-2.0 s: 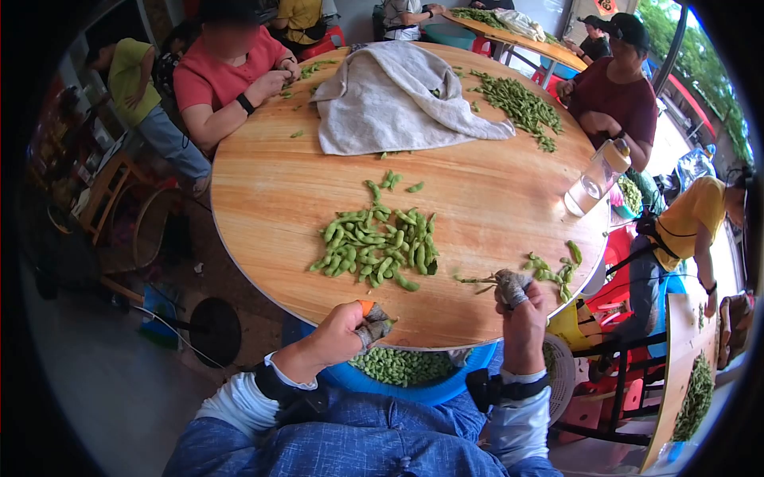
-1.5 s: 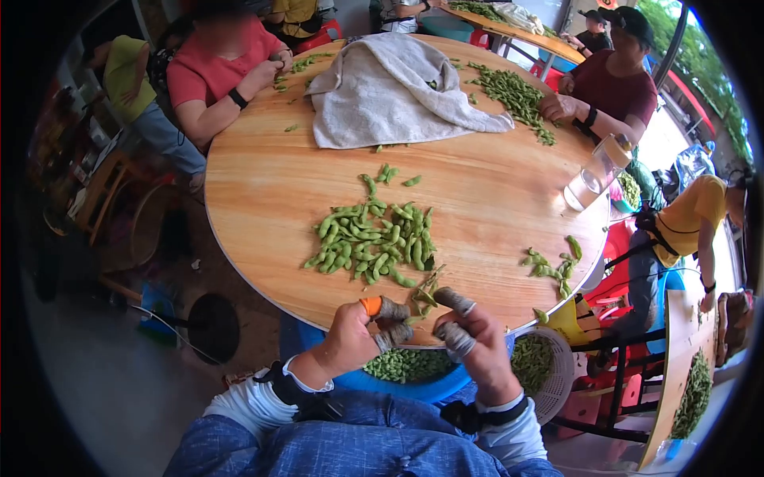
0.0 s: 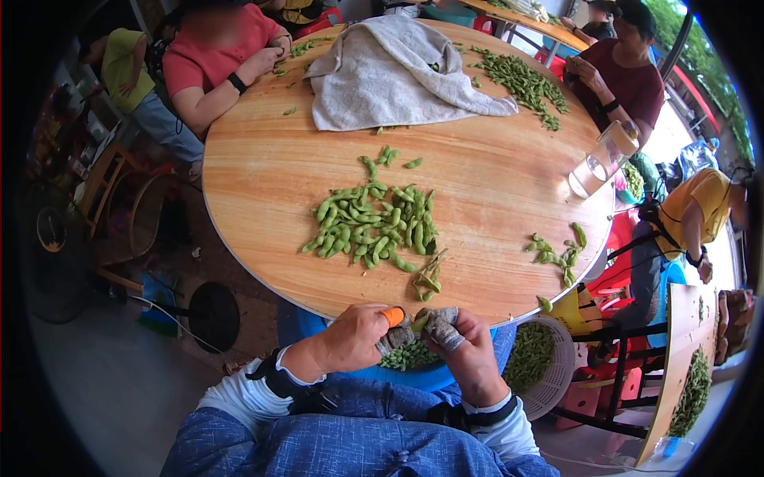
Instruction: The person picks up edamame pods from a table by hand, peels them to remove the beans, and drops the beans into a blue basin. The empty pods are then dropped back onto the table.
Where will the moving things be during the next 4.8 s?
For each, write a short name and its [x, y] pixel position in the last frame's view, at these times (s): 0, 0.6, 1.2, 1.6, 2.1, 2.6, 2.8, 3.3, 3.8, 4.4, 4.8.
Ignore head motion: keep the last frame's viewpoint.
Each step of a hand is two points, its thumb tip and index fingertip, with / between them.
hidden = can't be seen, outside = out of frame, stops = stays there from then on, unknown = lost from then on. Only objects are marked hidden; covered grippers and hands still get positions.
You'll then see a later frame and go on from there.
short green edamame pod: [420, 322] [422, 320] [419, 320] [418, 314] [422, 315] [416, 314] [412, 313] [409, 310] [404, 316] [533, 270] [533, 270]
left hand: [401, 343]/[402, 323] [406, 331]/[408, 319] [418, 334]/[421, 323] [409, 323]/[417, 322] [396, 337]/[401, 319] [408, 327]/[413, 318] [400, 308]/[410, 314] [403, 317]/[407, 323] [402, 320]/[409, 323] [395, 325]/[405, 314] [421, 309]/[424, 310]
right hand: [433, 323]/[425, 323] [432, 332]/[423, 321] [433, 332]/[425, 317] [430, 328]/[422, 315] [433, 330]/[424, 317] [420, 332]/[414, 317] [417, 331]/[416, 317] [420, 329]/[417, 317] [418, 341]/[414, 331] [453, 320]/[460, 297] [444, 291]/[446, 279]

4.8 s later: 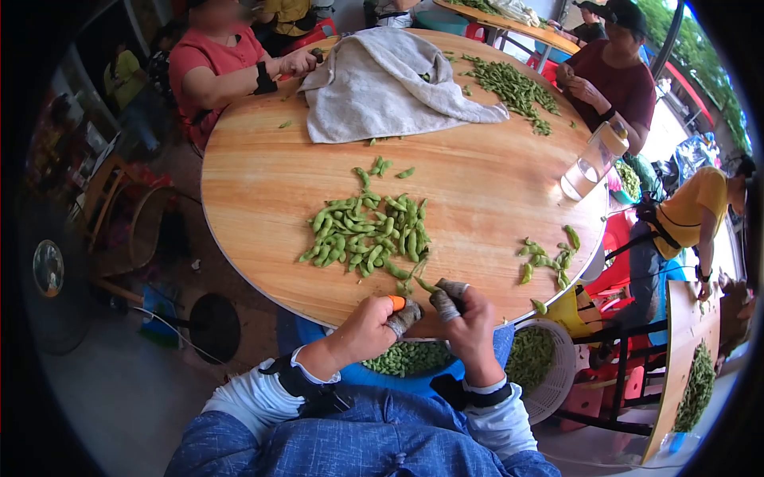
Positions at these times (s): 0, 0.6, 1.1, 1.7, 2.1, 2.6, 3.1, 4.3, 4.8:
edamame sprig with pods: [418, 279] [408, 297] [411, 305] [415, 303] [419, 305] stops
left hand: [414, 315]/[418, 316] [407, 318]/[410, 311] [403, 325]/[412, 321] [394, 327]/[402, 312] [386, 341]/[394, 330] [385, 339]/[396, 327] [387, 340]/[393, 331] [404, 324]/[406, 310] [401, 328]/[406, 332]
right hand: [436, 297]/[438, 285] [434, 322]/[434, 302] [439, 313]/[440, 297] [431, 316]/[422, 319] [424, 318]/[416, 321] [424, 323]/[416, 323] [422, 322]/[414, 322] [429, 312]/[421, 308] [422, 329]/[418, 321]

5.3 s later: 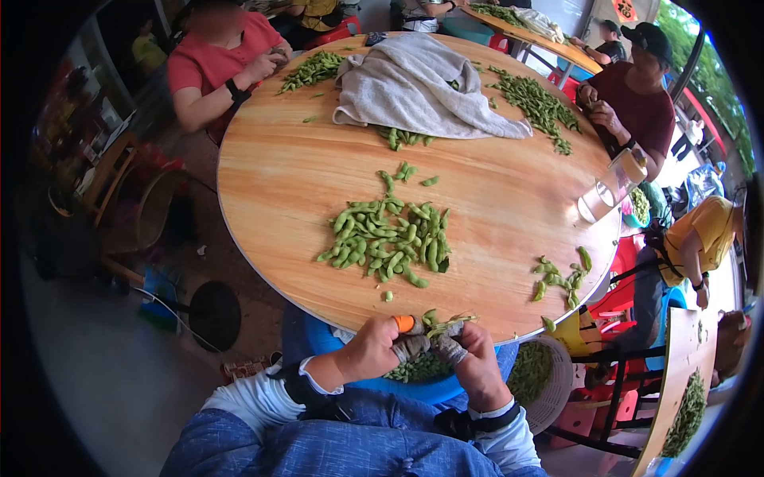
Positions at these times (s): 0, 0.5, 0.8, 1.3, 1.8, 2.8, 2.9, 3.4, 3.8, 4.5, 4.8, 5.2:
edamame sprig with pods: [438, 323] [436, 322] [435, 321] [437, 332] [447, 304] [430, 317] [429, 316] [434, 321] [435, 320] [427, 328] [437, 343] [440, 349]
left hand: [430, 344]/[428, 335] [416, 334]/[423, 335] [418, 337]/[426, 324] [404, 297]/[419, 302] [431, 326]/[434, 316] [410, 344]/[426, 323] [411, 347]/[423, 323] [413, 343]/[422, 324] [419, 340]/[420, 335] [407, 302]/[423, 301] [430, 316]/[447, 318] [436, 336]/[446, 331]
right hand: [438, 341]/[436, 338] [433, 345]/[431, 331] [431, 345]/[425, 329] [443, 354]/[438, 348] [468, 311]/[468, 302] [443, 332]/[436, 332] [441, 332]/[434, 330] [432, 347]/[432, 334] [437, 356]/[435, 336] [443, 367]/[437, 356] [458, 354]/[448, 349] [468, 344]/[462, 342]

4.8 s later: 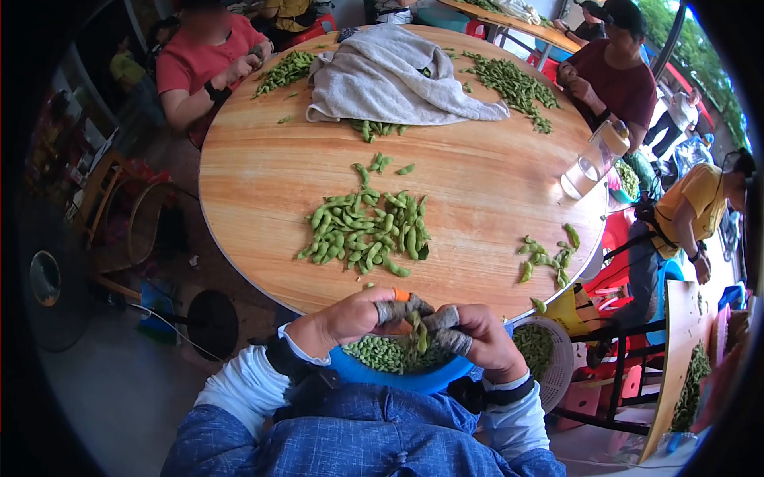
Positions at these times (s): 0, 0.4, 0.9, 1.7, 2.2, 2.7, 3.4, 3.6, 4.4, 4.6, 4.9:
edamame sprig with pods: [418, 332] [421, 338] [428, 326] [419, 308] [427, 309] [424, 304] stops
left hand: [409, 305]/[428, 305] [415, 325]/[426, 318] [420, 320]/[422, 313] [411, 305]/[410, 313] [417, 326]/[413, 336] [412, 321]/[411, 329] [409, 323]/[414, 315] [402, 319]/[410, 323] [398, 319]/[403, 312] [391, 302]/[404, 302] [413, 312]/[420, 319]
right hand: [440, 342]/[430, 337] [449, 331]/[443, 329] [439, 322]/[434, 319] [426, 339]/[420, 331] [438, 326]/[427, 325] [426, 324]/[422, 317] [425, 323]/[421, 315] [424, 325]/[419, 317] [425, 339]/[419, 324] [434, 316]/[430, 316] [450, 307]/[440, 312]

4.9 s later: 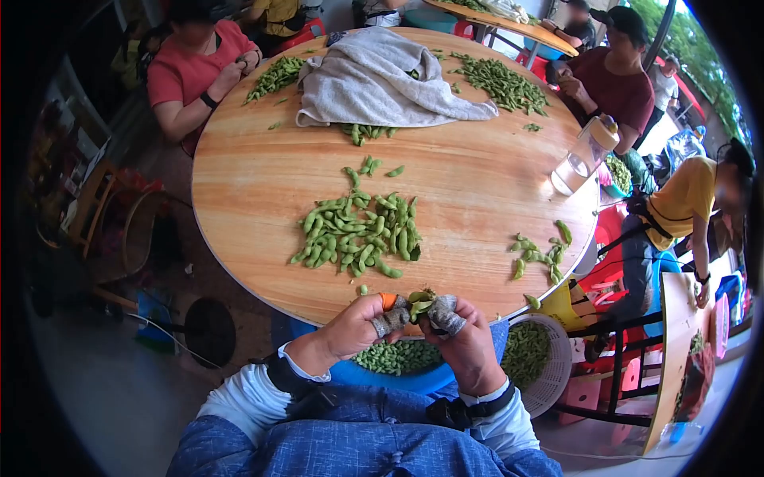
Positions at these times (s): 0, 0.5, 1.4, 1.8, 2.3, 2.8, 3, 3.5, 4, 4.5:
edamame sprig with pods: [419, 303] [426, 298] [421, 299] [421, 302] [415, 298] [420, 296] [419, 296] [410, 303] [450, 279] [533, 285]
left hand: [406, 312]/[414, 318] [395, 301]/[414, 317] [414, 326]/[409, 326] [408, 336]/[416, 321] [405, 331]/[406, 322] [400, 325]/[401, 318] [401, 323]/[403, 327] [397, 321]/[402, 328] [352, 293]/[363, 287] [388, 362]/[381, 353]
right hand: [442, 306]/[432, 311] [432, 306]/[429, 305] [432, 327]/[422, 321] [432, 329]/[424, 324] [419, 325]/[414, 318] [418, 321]/[412, 313] [417, 322]/[413, 314] [409, 328]/[409, 317] [473, 296]/[479, 287] [592, 310]/[593, 306]

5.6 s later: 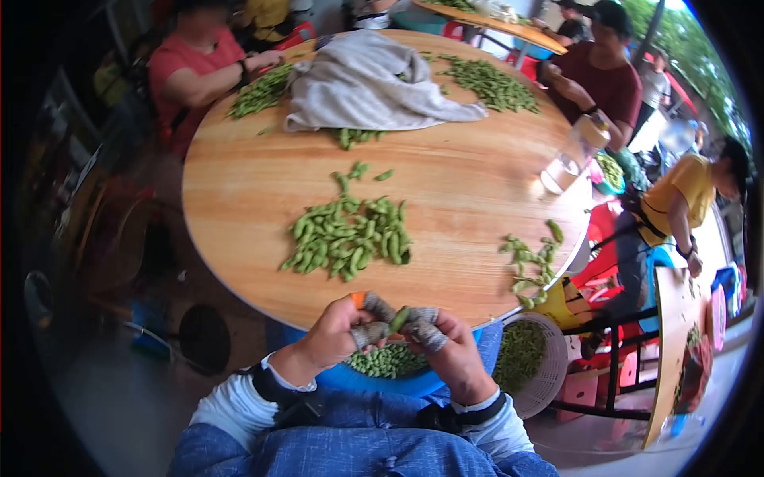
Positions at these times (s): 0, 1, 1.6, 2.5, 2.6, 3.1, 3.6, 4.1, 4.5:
long curved edamame pod: [400, 318] [399, 320] [392, 326] [388, 321] [390, 320] [442, 286] hidden hidden hidden
edamame pod with dark leaf: [405, 255] [405, 255] [405, 255] [405, 255] [405, 255] [405, 255] [403, 262] [389, 268] [375, 278]
small heap of empty pods: [534, 258] [534, 258] [534, 258] [534, 258] [534, 258] [534, 258] [568, 237] stops
left hand: [386, 330]/[389, 319] [388, 333]/[385, 317] [378, 317]/[389, 329] [382, 332]/[395, 329] [386, 331]/[399, 329] [377, 310]/[384, 312] [385, 267]/[377, 266] [367, 284]/[360, 282] [368, 300]/[377, 296]
right hand: [416, 324]/[403, 320] [408, 324]/[402, 322] [407, 331]/[399, 321] [399, 330]/[396, 322] [403, 330]/[399, 320] [456, 283]/[453, 281] [565, 275]/[565, 264] [401, 298]/[404, 273] [379, 296]/[372, 288]

